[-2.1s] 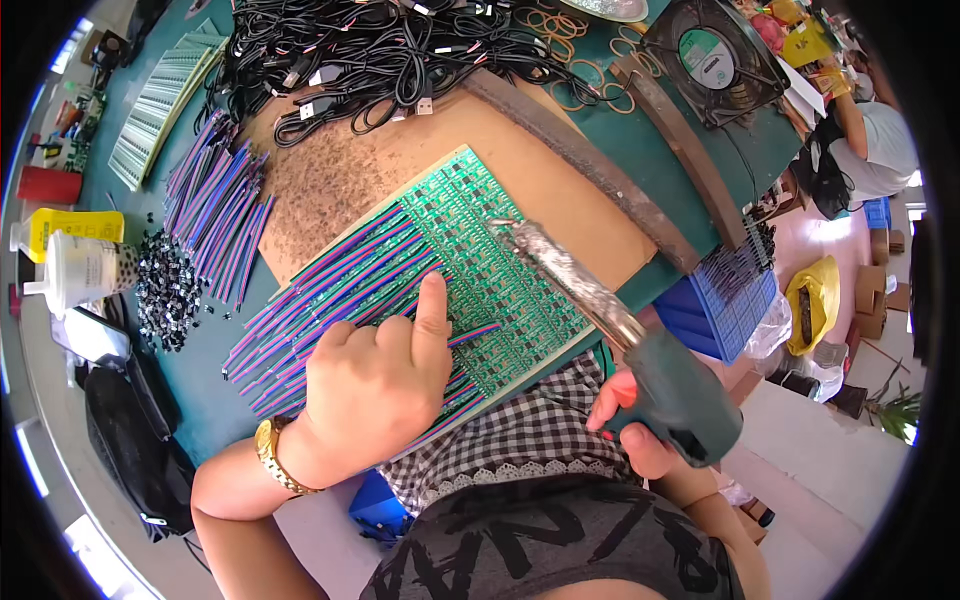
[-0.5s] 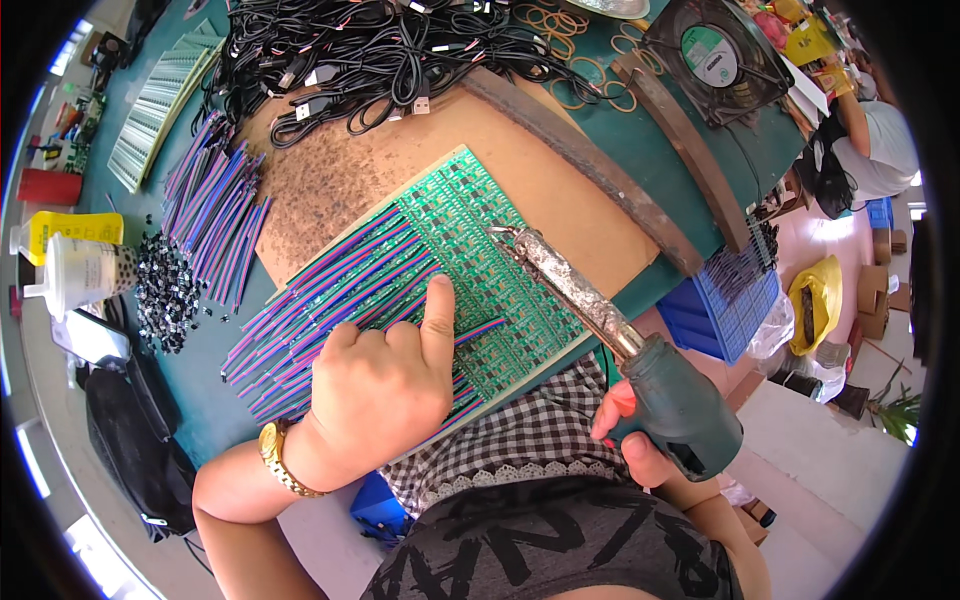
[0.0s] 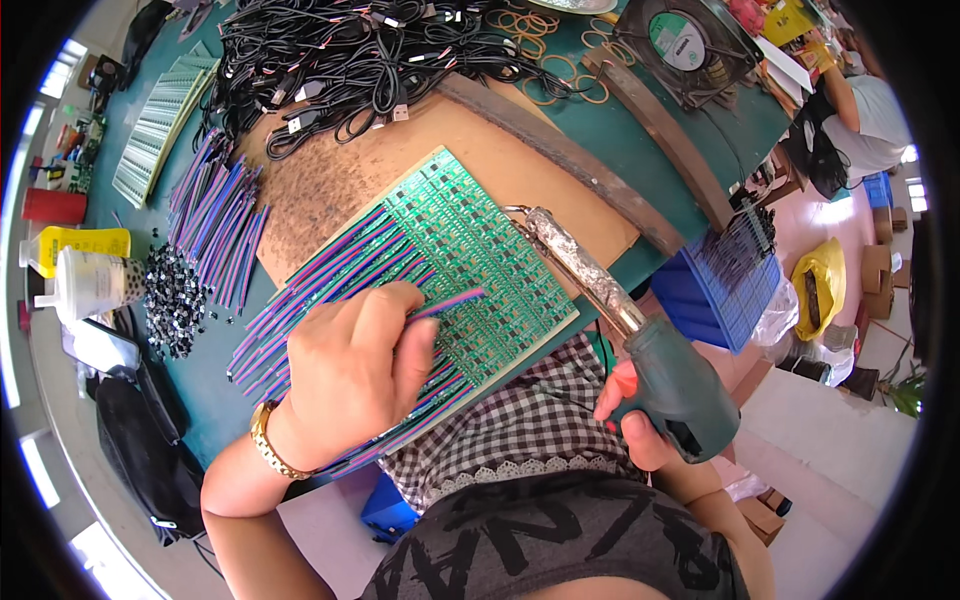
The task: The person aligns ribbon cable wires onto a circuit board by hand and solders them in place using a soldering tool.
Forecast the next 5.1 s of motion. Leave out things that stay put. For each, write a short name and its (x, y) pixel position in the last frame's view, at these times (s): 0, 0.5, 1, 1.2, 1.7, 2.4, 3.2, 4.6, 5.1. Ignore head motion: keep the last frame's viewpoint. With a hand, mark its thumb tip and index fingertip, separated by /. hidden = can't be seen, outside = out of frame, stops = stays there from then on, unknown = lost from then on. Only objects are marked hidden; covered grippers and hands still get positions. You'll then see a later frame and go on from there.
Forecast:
dark green soldering gun: (663, 360) (654, 359) (645, 369) (643, 367) (636, 392) (630, 392) (633, 397) (658, 379) (655, 362)
short multicolored ribbon cable: (429, 310) (422, 273) (386, 296) (388, 306) (396, 316) (396, 318) (397, 317) (431, 300) (395, 319)
left hand: (419, 318)/(423, 283) (417, 287)/(419, 262) (404, 300)/(398, 288) (402, 298)/(397, 290) (404, 307)/(401, 301) (405, 308)/(403, 306) (403, 307)/(404, 304) (410, 322)/(406, 314) (241, 231)/(239, 223)
right hand: (613, 430)/(613, 365) (608, 428)/(610, 367) (599, 425)/(598, 367) (604, 423)/(595, 372) (587, 450)/(585, 400) (577, 449)/(591, 430) (587, 441)/(600, 423) (608, 433)/(606, 415) (605, 425)/(607, 370)

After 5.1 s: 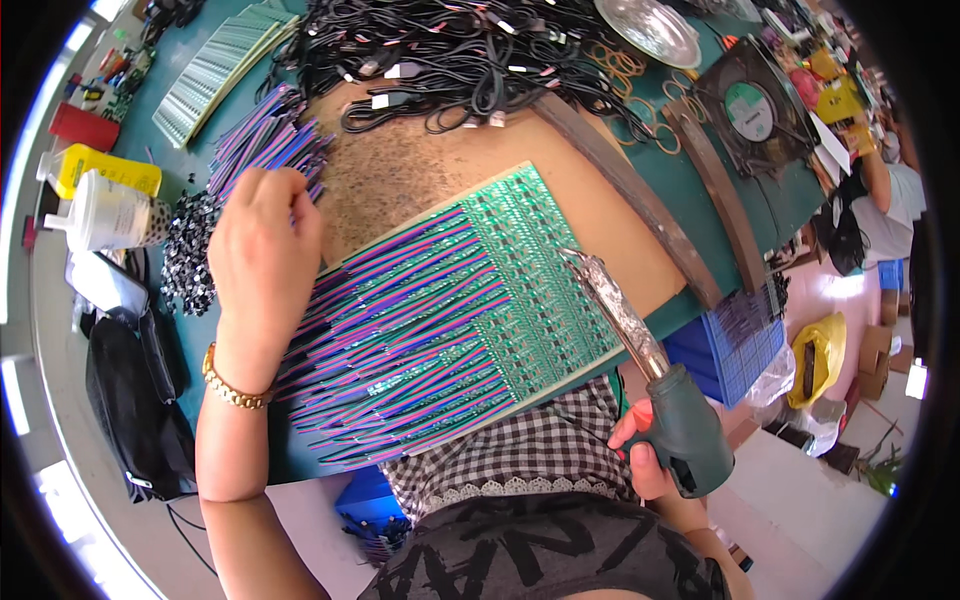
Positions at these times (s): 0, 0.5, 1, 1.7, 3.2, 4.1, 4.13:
dark green soldering gun: (677, 402) (681, 421) (645, 435) (647, 435) stops
short multicolored ribbon cable: hidden (467, 334) (468, 321) (493, 312) stops
left hand: (298, 196)/(298, 187) (485, 330)/(484, 325) (487, 310)/(478, 310) (487, 315)/(478, 318) (490, 318)/(485, 323) stops
right hand: (622, 454)/(632, 403) (634, 465)/(641, 408) (610, 471)/(612, 444) (604, 474)/(608, 460) (601, 476)/(602, 450) stops

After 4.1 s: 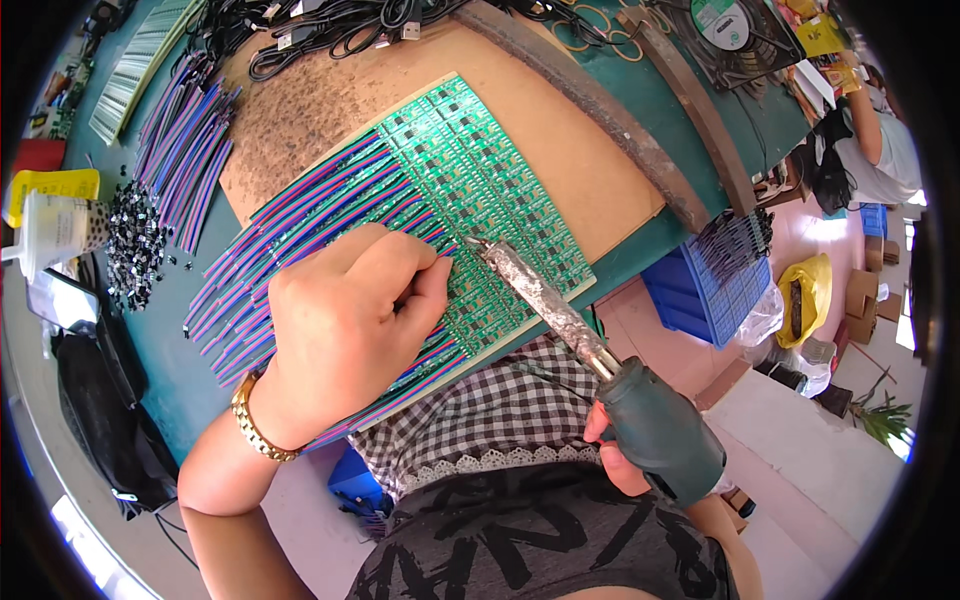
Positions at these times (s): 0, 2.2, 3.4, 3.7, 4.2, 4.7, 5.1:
dark green soldering gun: (639, 396) (653, 390) (670, 373) (720, 265) (658, 180) (652, 169) (665, 286)
green circuit board panel with wires: (423, 231) (423, 231) (423, 231) (423, 231) (381, 262) (351, 253) (383, 233)
short multicolored ribbon cable: hidden hidden hidden hidden hidden (184, 122) (352, 280)
right hand: (584, 443)/(581, 409) (602, 442)/(604, 404) (626, 446)/(618, 383) (691, 360)/(640, 289) (628, 282)/(575, 225) (614, 276)/(573, 205) (638, 410)/(597, 319)

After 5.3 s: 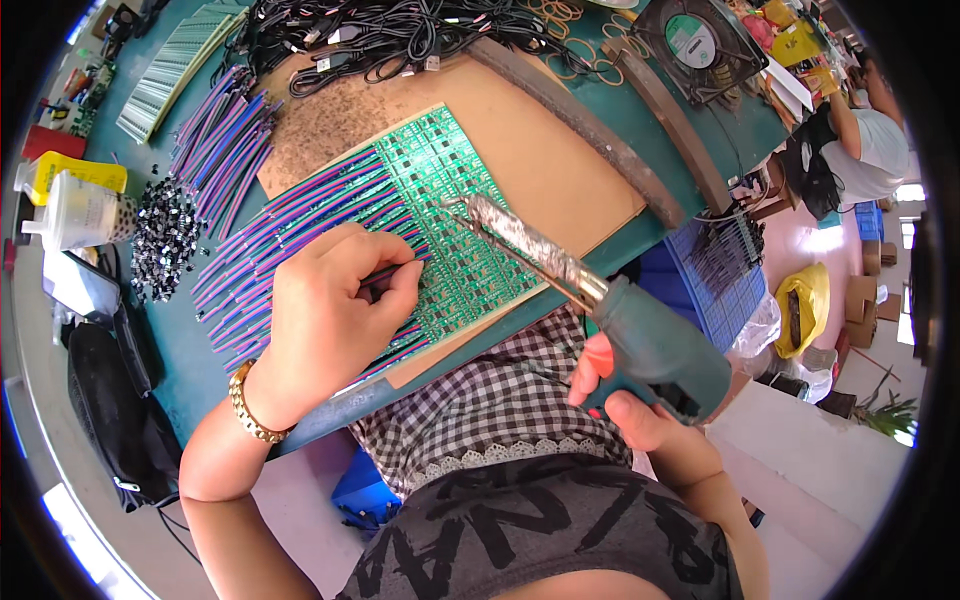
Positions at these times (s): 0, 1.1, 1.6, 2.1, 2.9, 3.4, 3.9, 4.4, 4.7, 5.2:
dark green soldering gun: (631, 318) (612, 374) (605, 374) (611, 380) (601, 384) (622, 383) (738, 347) (642, 374) (636, 370) (607, 393)
short multicolored ribbon cable: hidden hidden hidden hidden hidden hidden hidden (235, 126) (347, 277) (382, 295)
right hand: (610, 411)/(586, 335) (573, 439)/(571, 403) (574, 441)/(571, 421) (575, 445)/(570, 403) (580, 435)/(572, 410) (586, 439)/(585, 413) (700, 405)/(700, 350) (601, 431)/(601, 377) (588, 426)/(595, 372) (576, 448)/(575, 425)

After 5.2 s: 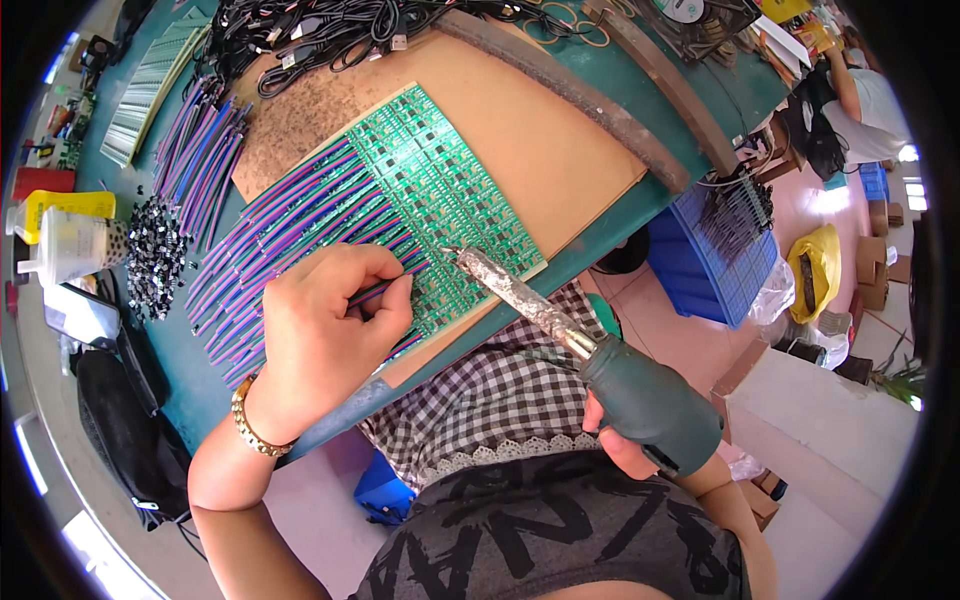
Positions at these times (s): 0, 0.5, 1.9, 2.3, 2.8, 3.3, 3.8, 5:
right hand: (591, 438)/(590, 412) (577, 418)/(561, 396) (582, 433)/(588, 386) (587, 437)/(584, 396) (580, 449)/(574, 390) (584, 437)/(569, 407) (593, 443)/(596, 405) (591, 430)/(582, 410)

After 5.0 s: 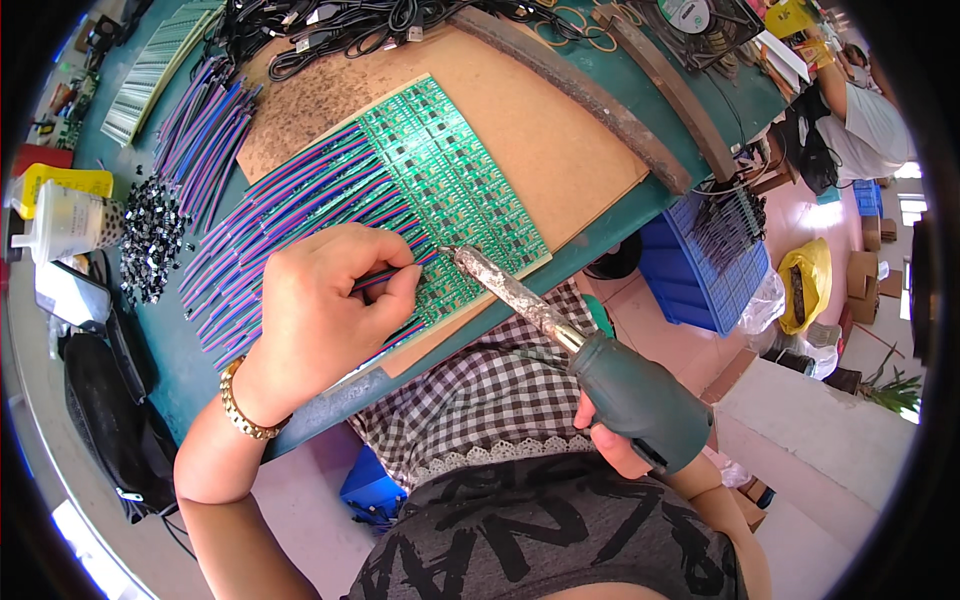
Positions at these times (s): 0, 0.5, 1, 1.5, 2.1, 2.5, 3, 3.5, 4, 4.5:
dark green soldering gun: (612, 374) (633, 365) (639, 355) (637, 350) (639, 359) (633, 377) (621, 378) (622, 379) (627, 385) (628, 388)
short multicolored ribbon cable: hidden hidden hidden (222, 166) (385, 278) (394, 293) (422, 274) stops
left hand: (404, 271)/(399, 265) (402, 270)/(398, 264) (331, 212)/(328, 208) (228, 163)/(222, 164) (404, 275)/(405, 263) (412, 281)/(407, 283) stops
right hand: (591, 426)/(579, 407) (595, 415)/(590, 396) (602, 425)/(596, 365) (600, 412)/(593, 365) (590, 411)/(597, 381) (605, 421)/(590, 399) (596, 423)/(581, 396) (591, 436)/(584, 395) (598, 440)/(589, 385) (596, 442)/(584, 378)

